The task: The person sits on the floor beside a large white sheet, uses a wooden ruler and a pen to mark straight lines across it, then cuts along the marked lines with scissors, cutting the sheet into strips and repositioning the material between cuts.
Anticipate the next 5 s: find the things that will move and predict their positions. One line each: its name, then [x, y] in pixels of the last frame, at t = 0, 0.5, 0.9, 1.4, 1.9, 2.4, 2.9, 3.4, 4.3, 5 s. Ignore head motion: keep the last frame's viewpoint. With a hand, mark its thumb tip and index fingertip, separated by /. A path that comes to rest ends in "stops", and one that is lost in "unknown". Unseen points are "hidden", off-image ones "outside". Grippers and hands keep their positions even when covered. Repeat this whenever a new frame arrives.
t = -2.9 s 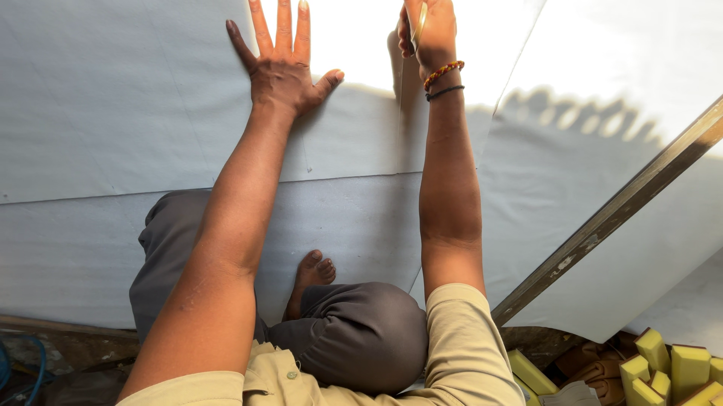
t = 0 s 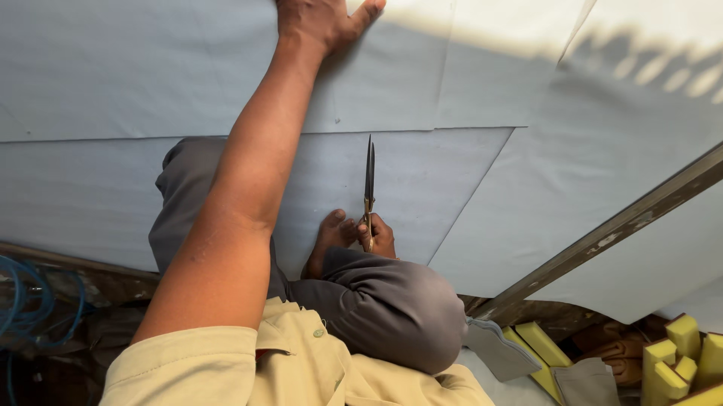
large scissors with brass handles: [369, 197] [352, 187] [348, 178] [348, 168] [347, 151] [351, 145] [353, 144] [350, 118] [350, 89] [348, 90]
right hand: [360, 225]/[361, 230] [343, 214]/[345, 219] [342, 204]/[341, 209] [343, 197]/[344, 205] [339, 180]/[345, 191] [344, 174]/[348, 185] [342, 171]/[350, 190] [345, 150]/[347, 164] [344, 119]/[345, 137] [347, 124]/[345, 139]

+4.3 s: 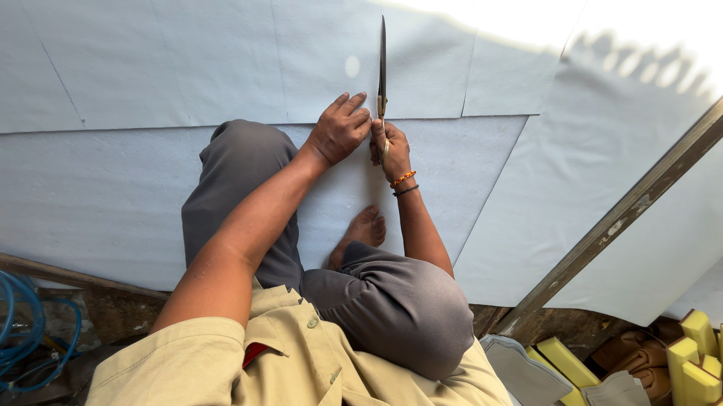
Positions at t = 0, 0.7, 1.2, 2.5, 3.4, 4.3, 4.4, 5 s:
large scissors with brass handles: [382, 95] [381, 95] [376, 99] [382, 62] [384, 31] [384, 0] outside outside
left hand: [365, 119]/[361, 122] [363, 114]/[356, 112] [108, 35]/[41, 16] [132, 51]/[54, 24] [135, 51]/[57, 27] [139, 48]/[56, 25] stops
right hand: [377, 119]/[374, 141] [381, 123]/[373, 142] [375, 126]/[368, 146] [377, 86]/[376, 115] [374, 54]/[379, 87] [377, 21]/[380, 58] [380, 14]/[379, 52] outside/[379, 24]

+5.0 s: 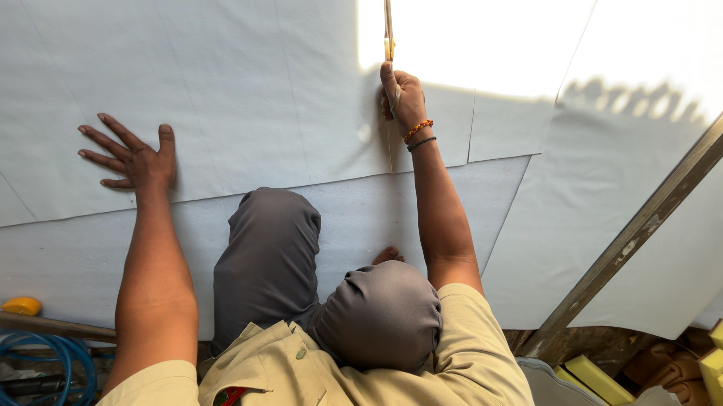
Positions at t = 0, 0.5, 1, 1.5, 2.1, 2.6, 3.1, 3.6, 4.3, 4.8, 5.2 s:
large scissors with brass handles: [389, 43] [387, 11] outside outside outside outside [413, 4] [383, 196] [312, 227] [344, 237] [335, 236]
left hand: [173, 127]/[101, 119] [174, 127]/[102, 118] [174, 125]/[101, 118] [175, 125]/[102, 118] [176, 126]/[105, 119] [175, 128]/[104, 119] [177, 126]/[105, 116] [173, 111]/[107, 101] [165, 104]/[104, 92] [233, 150]/[218, 131] [284, 179]/[288, 176]
right hand: [384, 60]/[387, 91] [379, 27]/[386, 62] outside/[387, 32] outside/[385, 24] outside outside [406, 27]/[400, 58] [381, 222]/[375, 234] [315, 259]/[311, 266] [344, 266]/[351, 276] [330, 257]/[334, 268]

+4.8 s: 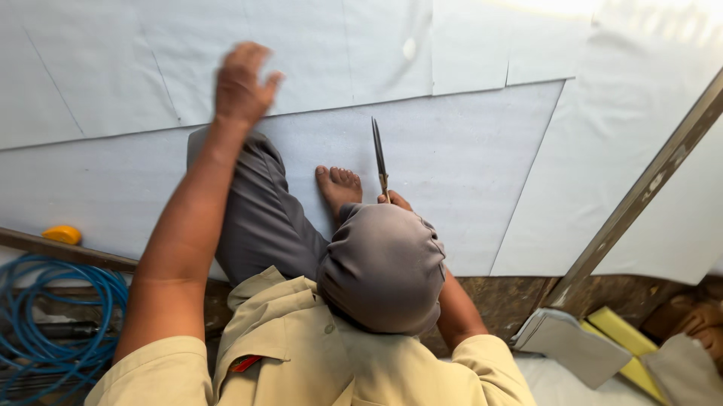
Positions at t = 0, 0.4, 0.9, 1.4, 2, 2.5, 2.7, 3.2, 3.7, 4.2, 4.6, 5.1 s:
large scissors with brass handles: [382, 173] [371, 176] [365, 172] [365, 150] [368, 142] [367, 140] [367, 140] [367, 141] [364, 117] [364, 115] [362, 92] [362, 97]
left hand: [279, 77]/[267, 55] [328, 108]/[331, 105] [332, 107]/[331, 107] [345, 117]/[349, 127] [354, 114]/[350, 130] [358, 114]/[354, 128] [359, 113]/[355, 127] [357, 113]/[352, 128] [353, 112]/[352, 127] [352, 112]/[342, 129] [353, 113]/[345, 129] [353, 117]/[353, 131]
right hand: [383, 200]/[388, 213] [368, 194]/[370, 209] [363, 193]/[362, 205] [362, 174]/[363, 187] [366, 167]/[363, 179] [364, 164]/[364, 179] [364, 164]/[365, 181] [361, 165]/[366, 184] [363, 140]/[362, 158] [360, 137]/[362, 157] [358, 114]/[359, 137] [364, 119]/[361, 140]

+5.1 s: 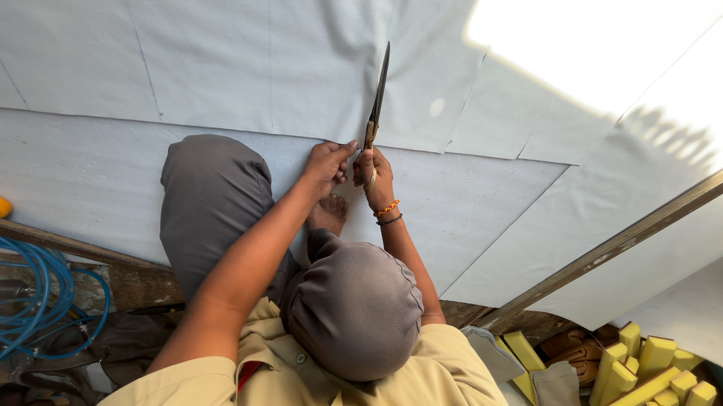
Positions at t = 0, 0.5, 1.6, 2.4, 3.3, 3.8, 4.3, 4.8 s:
large scissors with brass handles: [372, 123] [363, 133] [351, 132] [359, 131] [365, 125] [372, 98] [374, 94] [379, 69]
left hand: [357, 143]/[353, 156] outside outside [336, 35]/outside [339, 39]/outside [340, 40]/outside stops
right hand: [368, 151]/[359, 165] [355, 158]/[351, 174] [341, 156]/[342, 173] [349, 159]/[347, 173] [352, 151]/[352, 171] [362, 126]/[359, 149] [364, 121]/[360, 143] [365, 98]/[366, 126]

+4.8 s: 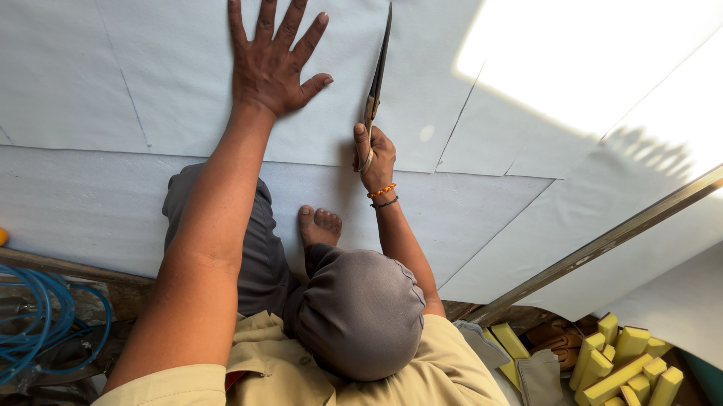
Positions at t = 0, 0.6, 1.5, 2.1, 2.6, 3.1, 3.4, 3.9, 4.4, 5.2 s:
large scissors with brass handles: [373, 97] [379, 70] [384, 37] [393, 2] outside outside outside outside stops
right hand: [360, 125]/[361, 150] [368, 101]/[364, 125] [373, 64]/[371, 97] [385, 28]/[377, 66] outside/[383, 39] outside/[383, 31] outside outside outside outside

